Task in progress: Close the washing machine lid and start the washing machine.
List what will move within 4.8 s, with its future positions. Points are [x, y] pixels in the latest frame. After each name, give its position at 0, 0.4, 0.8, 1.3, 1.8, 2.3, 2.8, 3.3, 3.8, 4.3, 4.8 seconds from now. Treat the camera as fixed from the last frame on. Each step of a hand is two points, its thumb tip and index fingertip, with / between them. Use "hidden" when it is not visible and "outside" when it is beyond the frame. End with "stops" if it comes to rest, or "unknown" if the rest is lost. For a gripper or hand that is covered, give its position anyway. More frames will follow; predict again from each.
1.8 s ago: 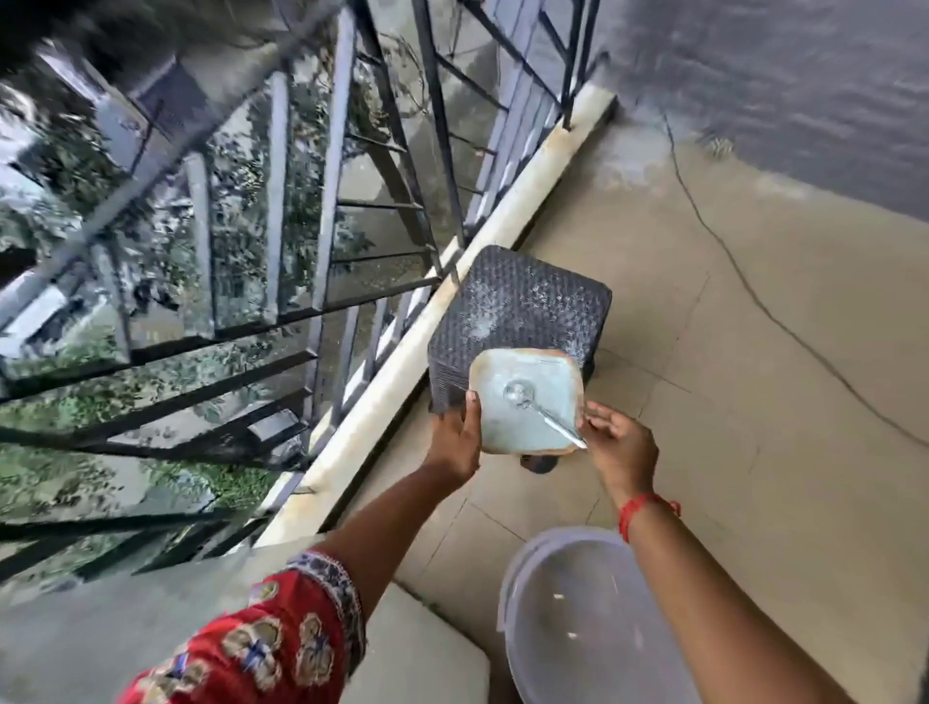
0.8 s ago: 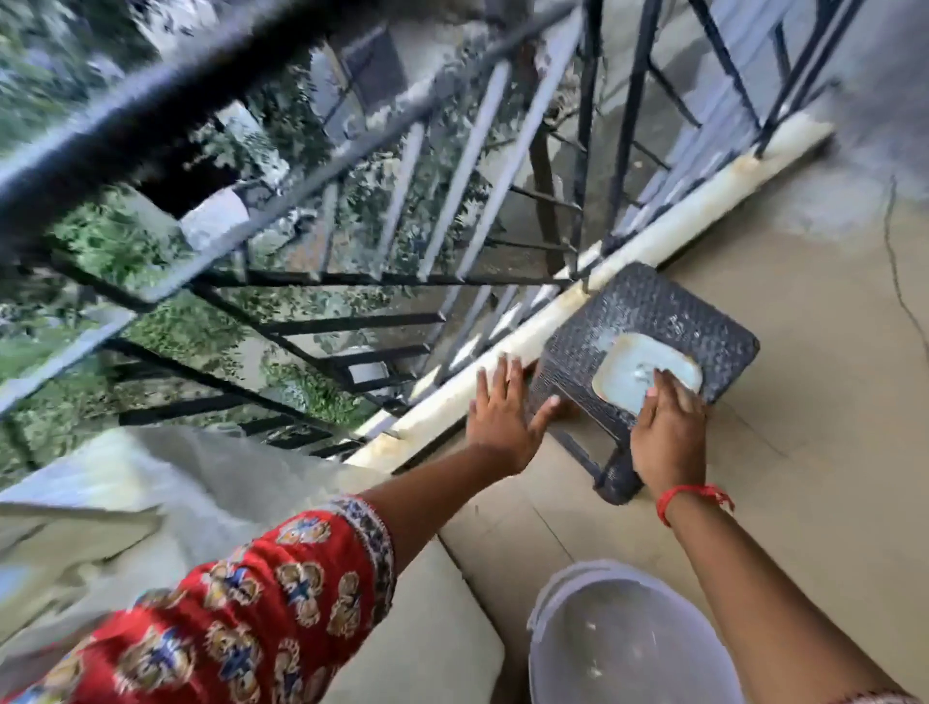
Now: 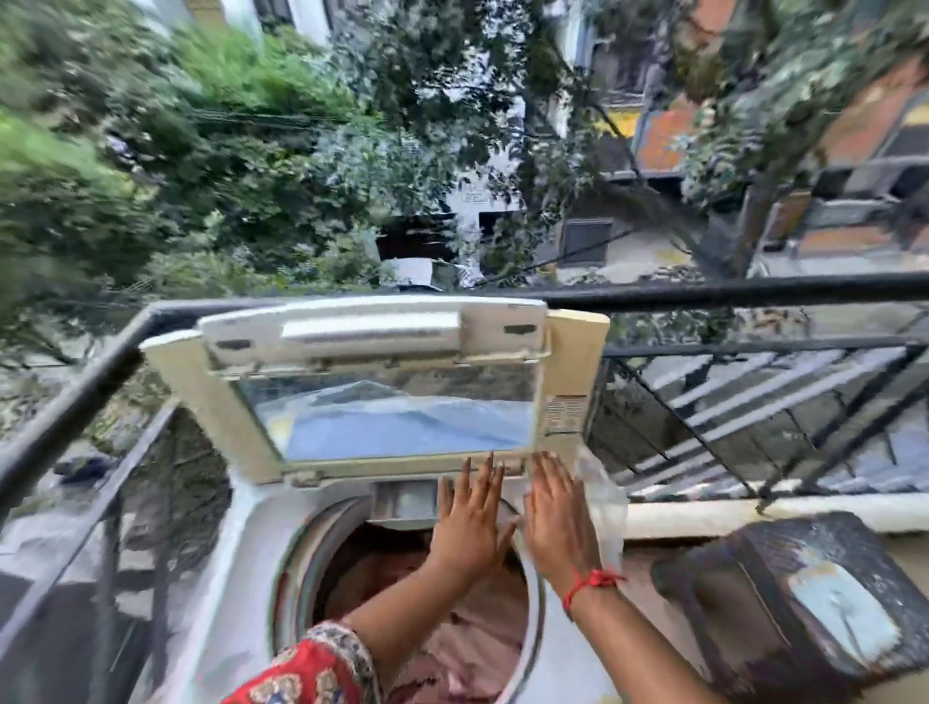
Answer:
folding washing machine lid with window: [389, 392] [389, 392] [389, 392] [389, 392] [389, 392] [389, 392] [389, 392] [387, 401] [376, 468] [402, 555] [401, 562]
left hand: [513, 515]/[491, 461] [385, 584]/[376, 534] [393, 607]/[399, 533] [388, 565]/[402, 514] [385, 534]/[390, 488] [401, 532]/[395, 488] [323, 365]/[345, 326] [374, 345]/[357, 316] [363, 508]/[349, 490] outside outside
right hand: [531, 492]/[531, 465] [398, 573]/[411, 537] [407, 596]/[417, 560] [413, 582]/[421, 539] [413, 574]/[424, 525] [393, 506]/[400, 504] [376, 333]/[372, 299] [405, 336]/[422, 314] [396, 504]/[414, 475] outside/[428, 699] outside

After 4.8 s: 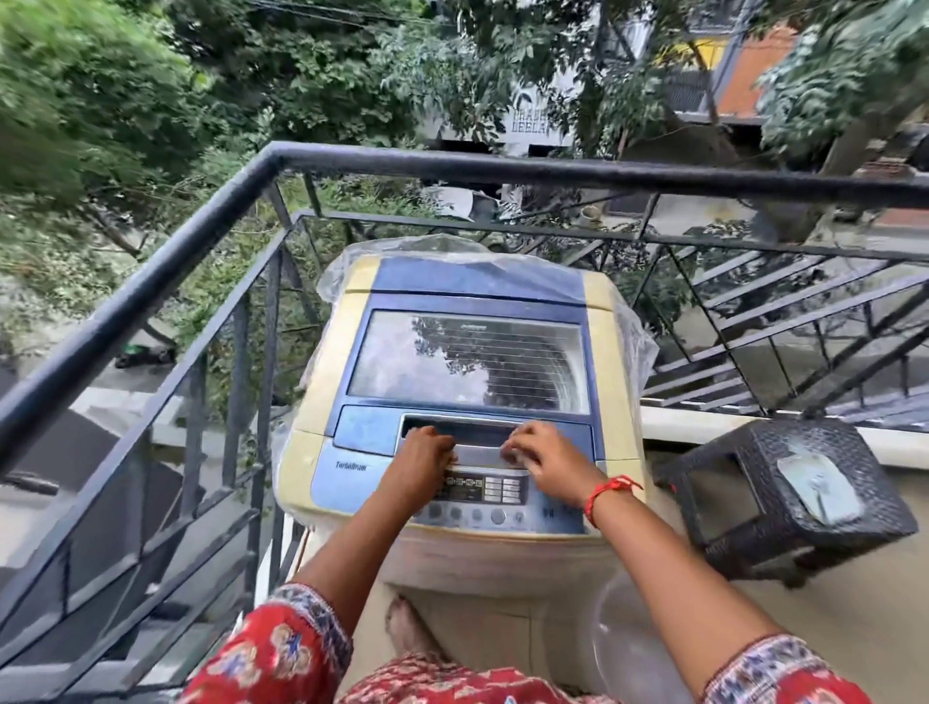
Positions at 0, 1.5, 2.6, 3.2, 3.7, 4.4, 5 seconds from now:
left hand: [451, 455]/[441, 469] [432, 449]/[445, 439] [431, 450]/[442, 439] [449, 418]/[465, 437] [447, 408]/[469, 436] stops
right hand: [520, 459]/[506, 447] [558, 501]/[566, 469] [547, 518]/[562, 480] [494, 411]/[471, 439] stops

